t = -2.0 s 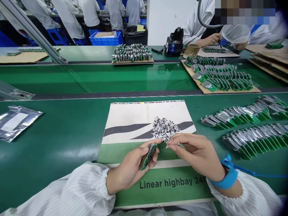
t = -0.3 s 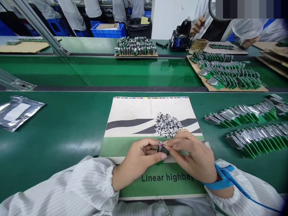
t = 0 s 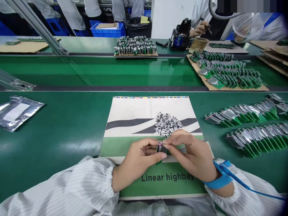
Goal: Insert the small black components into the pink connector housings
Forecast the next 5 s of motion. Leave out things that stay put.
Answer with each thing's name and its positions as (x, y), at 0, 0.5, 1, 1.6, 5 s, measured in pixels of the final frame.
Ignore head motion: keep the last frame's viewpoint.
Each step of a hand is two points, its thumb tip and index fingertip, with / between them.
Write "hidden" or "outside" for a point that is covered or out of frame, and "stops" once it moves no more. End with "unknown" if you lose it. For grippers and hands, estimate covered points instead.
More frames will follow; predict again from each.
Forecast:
left hand: (168, 157)/(165, 149) (168, 159)/(165, 151) (169, 161)/(167, 155) (169, 160)/(169, 154) (126, 110)/(129, 113)
right hand: (169, 145)/(172, 148) (169, 148)/(172, 143) (169, 148)/(172, 150) (168, 147)/(172, 150) (202, 147)/(207, 142)

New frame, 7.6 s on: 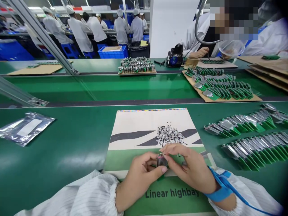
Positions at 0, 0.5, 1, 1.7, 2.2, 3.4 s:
green circuit board with silver module: (162, 161) (156, 158) (157, 159) (156, 159) (157, 160) (156, 162)
left hand: (167, 168)/(164, 163) (168, 169)/(165, 165) (169, 173)/(167, 166) (169, 171)/(165, 168) (169, 172)/(166, 169) (166, 172)/(167, 171)
right hand: (168, 157)/(167, 156) (169, 162)/(169, 167) (169, 164)/(171, 173) (168, 162)/(171, 157) (167, 161)/(171, 157) (169, 166)/(175, 164)

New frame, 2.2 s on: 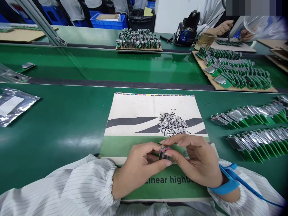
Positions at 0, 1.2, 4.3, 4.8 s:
left hand: (171, 162)/(168, 159) (168, 162)/(170, 161) (120, 93)/(120, 92) (73, 66)/(71, 65)
right hand: (171, 152)/(177, 148) (173, 157)/(182, 157) unknown

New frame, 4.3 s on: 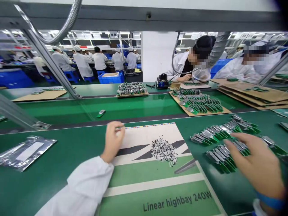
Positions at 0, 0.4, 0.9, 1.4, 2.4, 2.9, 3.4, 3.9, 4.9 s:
green circuit board with silver module: (101, 113) (101, 113) (112, 111) (122, 109) (152, 160) stops
left hand: (123, 129)/(123, 128) (92, 114)/(91, 114) (116, 109)/(114, 106) (122, 108)/(122, 108) (159, 166)/(157, 160) (162, 171)/(159, 168) stops

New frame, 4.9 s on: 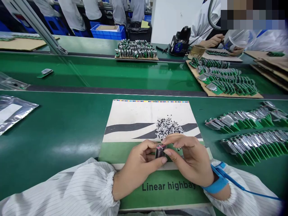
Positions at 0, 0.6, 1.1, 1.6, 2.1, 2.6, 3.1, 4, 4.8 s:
green circuit board with silver module: (161, 151) (162, 153) (162, 154) (163, 153) (229, 160) outside outside outside hidden
green circuit board with silver module: (45, 73) (45, 73) (45, 73) (45, 73) (45, 73) (45, 73) (45, 73) (45, 73) (113, 61)
left hand: (167, 159)/(162, 153) (168, 161)/(164, 157) (167, 161)/(164, 157) (166, 159)/(163, 153) (162, 154)/(152, 140) unknown
right hand: (168, 150)/(174, 150) (168, 149)/(173, 154) (168, 149)/(174, 157) (169, 152)/(170, 149) (215, 158)/(198, 148) outside unknown

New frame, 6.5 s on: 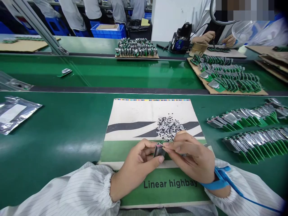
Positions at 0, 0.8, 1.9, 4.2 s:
green circuit board with silver module: (159, 151) (158, 151) (157, 154) outside
right hand: (171, 147)/(172, 151) (167, 148)/(174, 150) (165, 149)/(174, 152) outside

